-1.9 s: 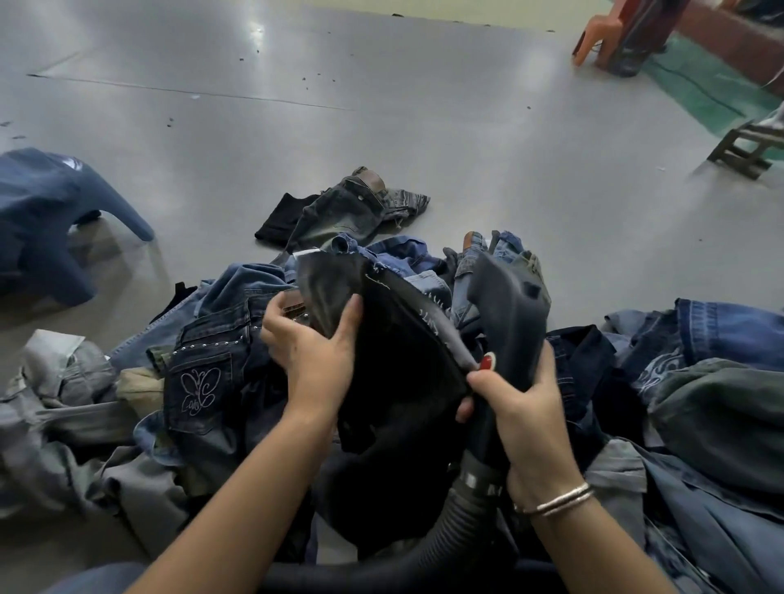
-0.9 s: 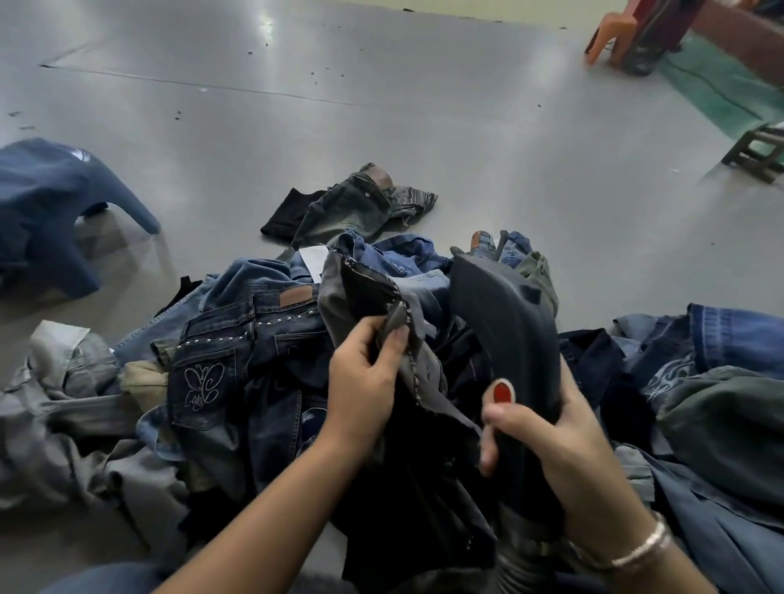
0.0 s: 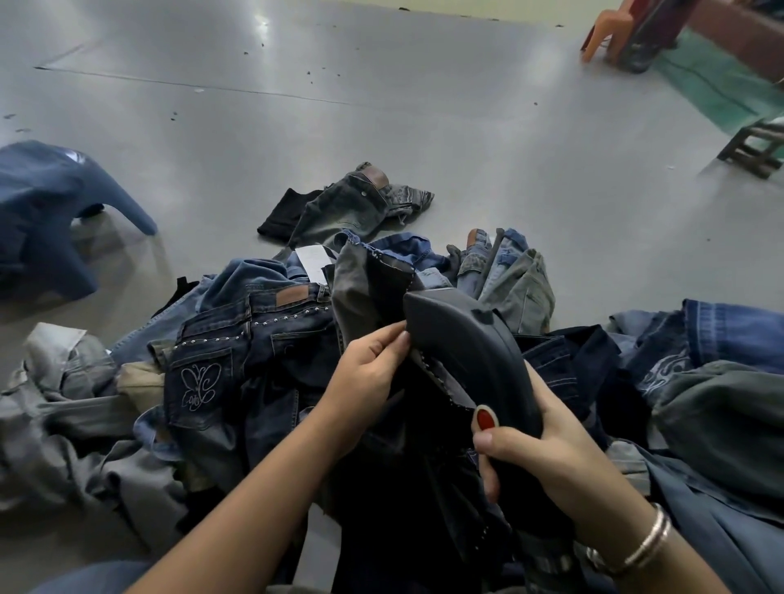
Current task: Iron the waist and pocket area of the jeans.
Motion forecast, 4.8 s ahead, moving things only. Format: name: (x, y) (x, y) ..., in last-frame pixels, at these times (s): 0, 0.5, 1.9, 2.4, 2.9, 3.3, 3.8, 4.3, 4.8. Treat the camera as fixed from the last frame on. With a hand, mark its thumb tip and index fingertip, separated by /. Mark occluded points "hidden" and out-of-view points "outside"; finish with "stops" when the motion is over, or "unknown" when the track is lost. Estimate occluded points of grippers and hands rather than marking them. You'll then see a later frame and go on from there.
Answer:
black handheld steamer head with hose: (492, 377) (493, 386) (541, 339) (567, 331) (535, 390) (536, 367) (521, 355) (496, 344) (563, 314)
dark gray jeans: (410, 423) (407, 427) (412, 424) (423, 417) (409, 415) (405, 412) (409, 416) (394, 410) (413, 392)
left hand: (408, 335)/(436, 324) (404, 330)/(430, 320) (439, 373)/(461, 334) (441, 388)/(469, 327) (391, 327)/(394, 311) (396, 334)/(403, 318) (402, 338)/(410, 322) (363, 336)/(385, 322) (423, 363)/(413, 365)
right hand: (471, 442)/(469, 368) (476, 463)/(476, 374) (501, 416)/(514, 367) (516, 375)/(536, 352) (533, 477)/(506, 384) (537, 450)/(523, 379) (493, 430)/(484, 358) (455, 383)/(474, 349) (516, 347)/(542, 331)

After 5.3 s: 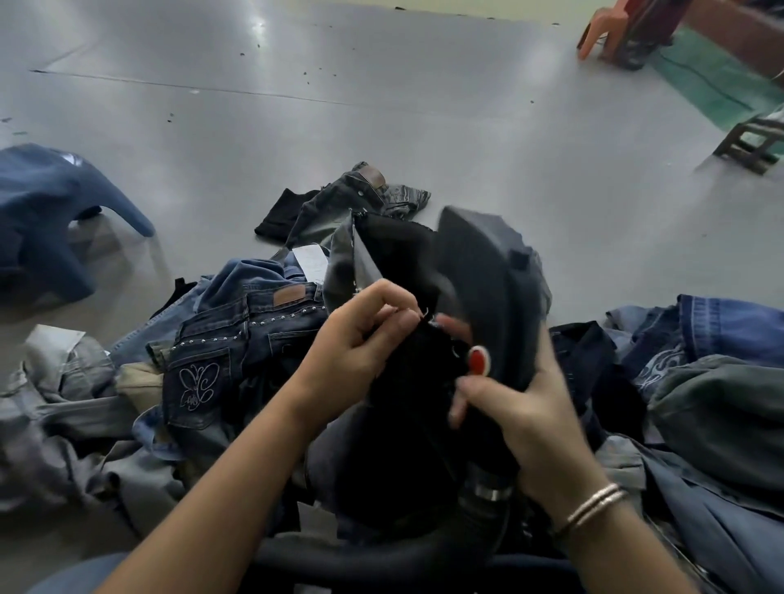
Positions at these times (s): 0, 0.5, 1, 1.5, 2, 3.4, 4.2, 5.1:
black handheld steamer head with hose: (500, 312) (539, 297) (530, 310) (518, 381) (499, 385) (492, 375) (500, 385) (512, 317)
dark gray jeans: (398, 398) (405, 383) (395, 384) (383, 413) (375, 421) (387, 429) (384, 426) (369, 390)
left hand: (417, 316)/(419, 324) (411, 351)/(403, 353) (392, 295)/(382, 301) (385, 342)/(380, 339) (381, 369)/(379, 359) (391, 350)/(387, 328) (368, 343)/(372, 324) (317, 300)/(314, 286)
right hand: (453, 386)/(469, 313) (481, 352)/(505, 308) (489, 393)/(484, 341) (531, 465)/(510, 433) (515, 462)/(492, 434) (501, 459)/(487, 394) (525, 467)/(500, 430) (470, 382)/(463, 325)

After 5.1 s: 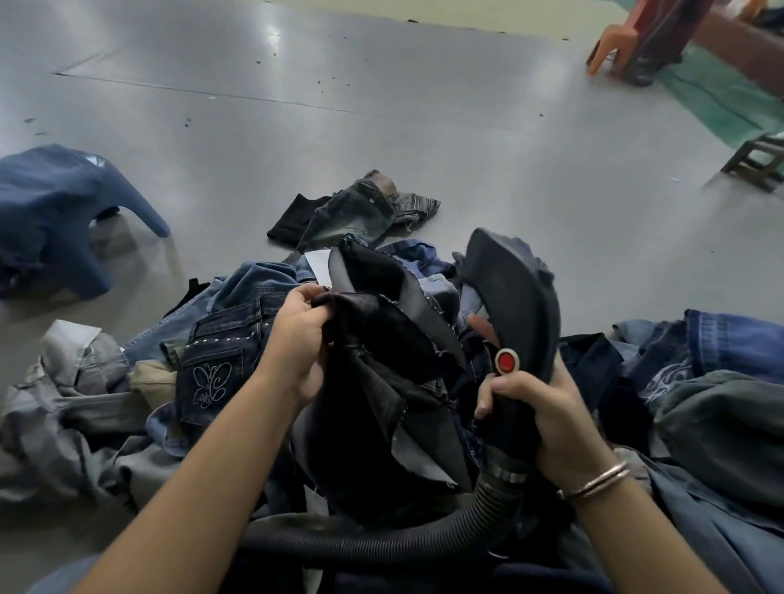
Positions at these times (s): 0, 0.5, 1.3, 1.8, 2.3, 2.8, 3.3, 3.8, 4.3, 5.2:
black handheld steamer head with hose: (524, 325) (508, 297) (535, 313) (551, 321) (486, 334) (489, 358) (469, 356) (498, 325) (513, 287) (577, 293)
dark gray jeans: (382, 392) (395, 356) (403, 356) (391, 355) (375, 358) (359, 362) (356, 358) (362, 352) (394, 356) (420, 319)
left hand: (334, 303)/(333, 289) (337, 286)/(320, 277) (362, 282)/(379, 295) (318, 268)/(339, 271) (304, 268)/(326, 269) (273, 269)/(295, 270) (273, 271)/(295, 272) (307, 286)/(324, 282) (354, 296)/(368, 296) (372, 254)/(381, 251)
right hand: (483, 387)/(475, 332) (466, 330)/(485, 307) (499, 376)/(497, 329) (504, 384)/(520, 335) (464, 406)/(457, 330) (494, 428)/(463, 363) (475, 425)/(454, 383) (474, 370)/(477, 328) (479, 330)/(493, 296) (529, 334)/(552, 288)

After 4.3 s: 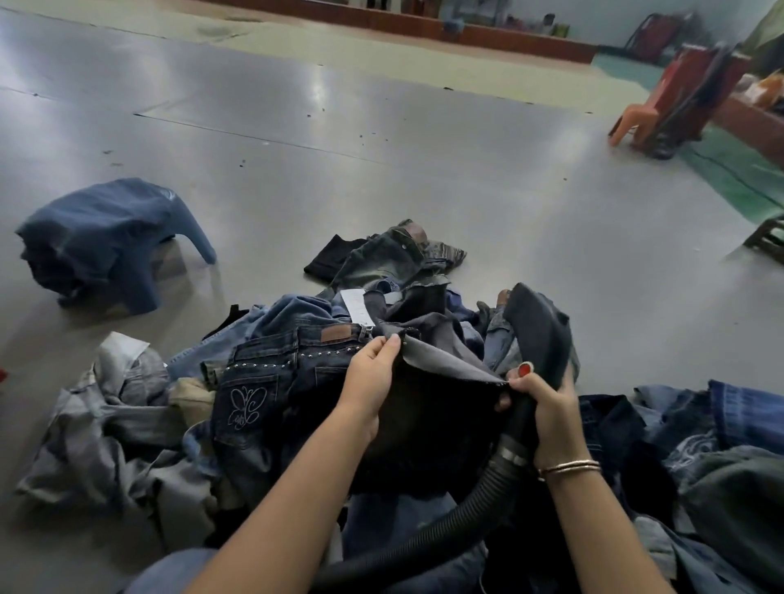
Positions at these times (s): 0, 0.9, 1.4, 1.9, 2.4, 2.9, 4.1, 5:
black handheld steamer head with hose: (543, 345) (603, 357) (553, 373) (529, 363) (560, 369) (534, 369) (550, 326) (531, 353)
dark gray jeans: (429, 398) (455, 366) (414, 403) (418, 372) (417, 404) (415, 410) (423, 420) (426, 370)
left hand: (396, 339)/(410, 340) (414, 303)/(422, 301) (345, 396)/(334, 451) (402, 309)/(407, 315) (398, 348)/(405, 343) (370, 395)/(370, 386) (443, 386)/(460, 342) (386, 318)/(424, 323)
right hand: (509, 382)/(525, 352) (557, 391)/(579, 350) (519, 408)/(532, 382) (491, 388)/(514, 364) (518, 387)/(536, 370) (497, 393)/(514, 370) (522, 371)/(537, 370) (482, 389)/(509, 360)

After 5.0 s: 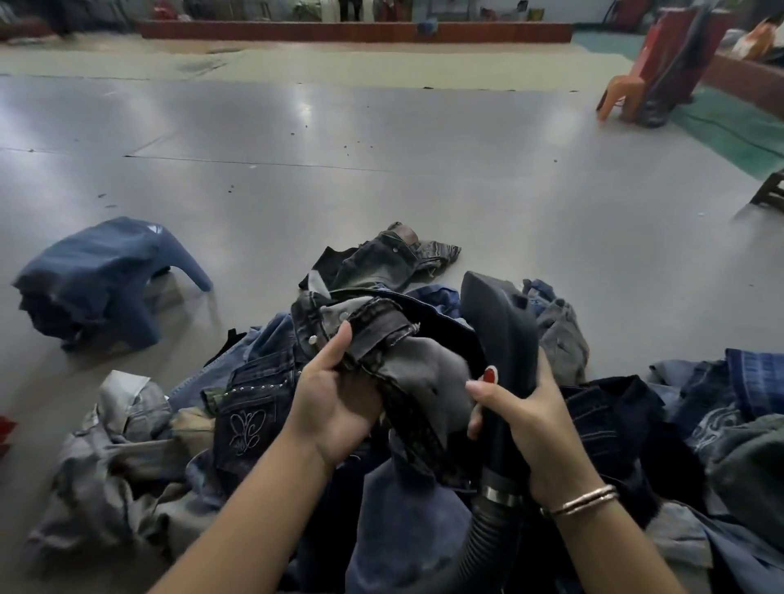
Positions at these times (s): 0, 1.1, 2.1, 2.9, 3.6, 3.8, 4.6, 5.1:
black handheld steamer head with hose: (508, 343) (476, 380) (474, 346) (554, 303) (555, 333) (572, 316) (482, 376) (465, 379)
dark gray jeans: (404, 374) (389, 443) (394, 451) (440, 424) (442, 456) (406, 438) (372, 426) (373, 431)
left hand: (355, 325)/(398, 326) (323, 369)/(363, 352) (387, 375)/(416, 376) (401, 390)/(391, 385) (427, 378)/(450, 395) (367, 335)/(396, 357) (336, 338)/(357, 354) (350, 336)/(357, 365)
right hand: (462, 388)/(487, 353) (483, 450)/(462, 418) (441, 389)/(453, 347) (507, 348)/(533, 314) (527, 358)/(520, 345) (528, 358)/(541, 343) (475, 462)/(460, 379) (438, 462)/(439, 387)

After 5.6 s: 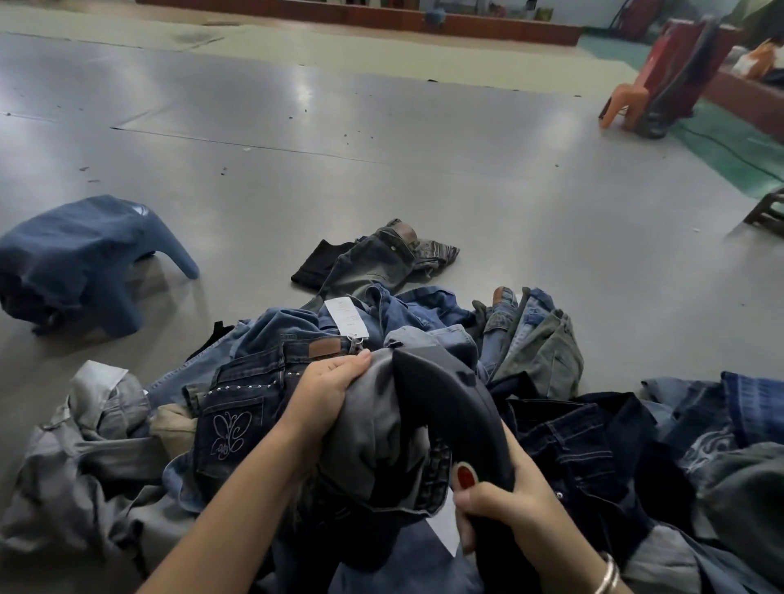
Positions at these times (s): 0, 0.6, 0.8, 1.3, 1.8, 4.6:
black handheld steamer head with hose: (468, 423) (484, 415) (502, 413) (530, 396) (520, 395) (517, 360)
dark gray jeans: (374, 453) (380, 468) (384, 466) (401, 448) (402, 448) (392, 454)
left hand: (369, 352)/(375, 383) (380, 367)/(396, 387) (360, 353)/(370, 374) (349, 340)/(376, 350) (358, 350)/(382, 358) (345, 362)/(364, 355)
right hand: (451, 510)/(444, 412) (462, 496)/(458, 418) (482, 503)/(468, 415) (509, 480)/(505, 439) (495, 476)/(495, 435) (464, 413)/(475, 374)

